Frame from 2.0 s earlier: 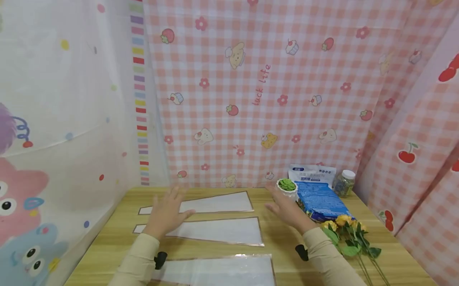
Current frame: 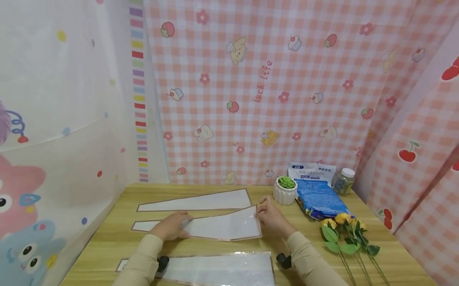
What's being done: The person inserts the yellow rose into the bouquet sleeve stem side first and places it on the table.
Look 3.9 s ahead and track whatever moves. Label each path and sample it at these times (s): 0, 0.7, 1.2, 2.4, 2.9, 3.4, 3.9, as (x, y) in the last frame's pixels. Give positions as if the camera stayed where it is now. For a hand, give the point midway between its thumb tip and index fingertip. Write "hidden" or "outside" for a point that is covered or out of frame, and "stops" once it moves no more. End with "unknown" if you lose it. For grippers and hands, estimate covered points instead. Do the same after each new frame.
clear tapered bouquet sleeve: (203, 227) (202, 226) (202, 226) (191, 223) (189, 222) (184, 226) (183, 227)
left hand: (193, 223) (193, 223) (196, 220) (237, 225) (236, 220) (235, 223) (234, 224)
right hand: (257, 207) (251, 205) (247, 210) (243, 213) (246, 209) (284, 203) (329, 203)

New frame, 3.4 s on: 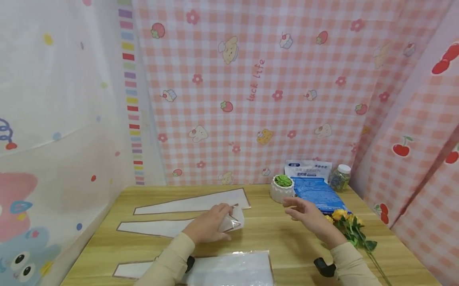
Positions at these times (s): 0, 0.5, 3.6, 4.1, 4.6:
clear tapered bouquet sleeve: (181, 228) (179, 228) (172, 232) stops
yellow rose with stem: (363, 237) hidden hidden hidden (365, 211)
right hand: (281, 201) (325, 200) unknown

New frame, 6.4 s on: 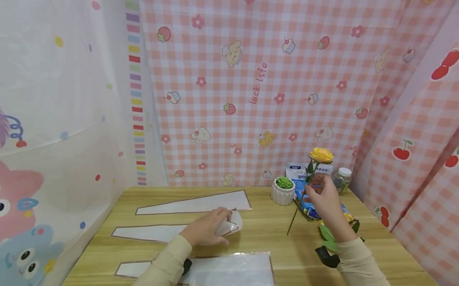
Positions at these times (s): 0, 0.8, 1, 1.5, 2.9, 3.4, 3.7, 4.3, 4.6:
yellow rose with stem: (310, 180) (291, 175) (288, 175) (281, 179) (263, 191) (257, 196) (252, 200) (250, 202) (248, 206)
left hand: (229, 227) (232, 227) (234, 227) (235, 227) (236, 221) stops
right hand: (304, 179) (288, 173) (285, 173) (278, 176) (262, 188) (258, 193) (255, 196) (262, 191) (263, 192)

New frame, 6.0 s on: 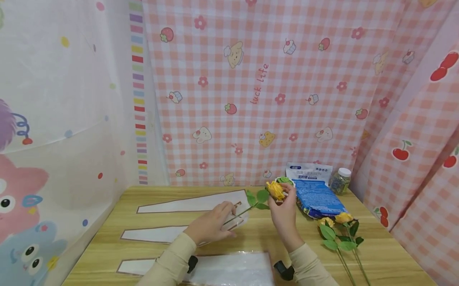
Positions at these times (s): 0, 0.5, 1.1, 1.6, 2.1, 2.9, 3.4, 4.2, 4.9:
yellow rose with stem: (255, 204) (252, 207) (250, 210) (250, 212) (248, 213) (244, 215) (242, 215) (239, 215) (237, 215)
right hand: (272, 187) (270, 188) (272, 191) (271, 193) (269, 196) (266, 196) (263, 198) (258, 199) (256, 200)

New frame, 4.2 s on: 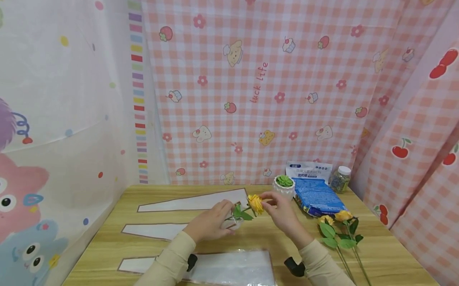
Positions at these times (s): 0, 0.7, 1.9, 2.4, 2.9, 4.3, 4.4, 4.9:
yellow rose with stem: (239, 214) (237, 214) (234, 214) (232, 215) (231, 215) (230, 214) (230, 214) (230, 210)
left hand: (235, 218) (234, 214) (234, 211) (234, 210) (234, 209) (233, 209) stops
right hand: (258, 197) (256, 199) (250, 201) (249, 203) (249, 206) (246, 209) (245, 209) (249, 205)

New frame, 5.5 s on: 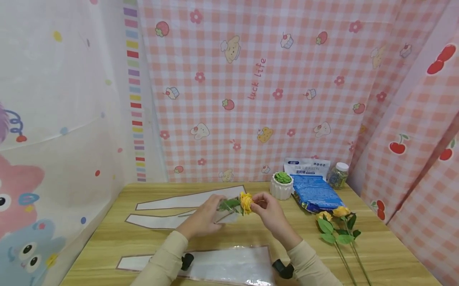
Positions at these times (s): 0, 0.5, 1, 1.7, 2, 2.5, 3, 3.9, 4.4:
yellow rose with stem: (229, 206) (231, 206) (226, 210) (223, 212) (222, 212) (225, 215) (225, 215) (224, 220) (220, 215)
right hand: (249, 200) (250, 197) (243, 202) (237, 206) (239, 200) (236, 197) (238, 195) (230, 206) (230, 207)

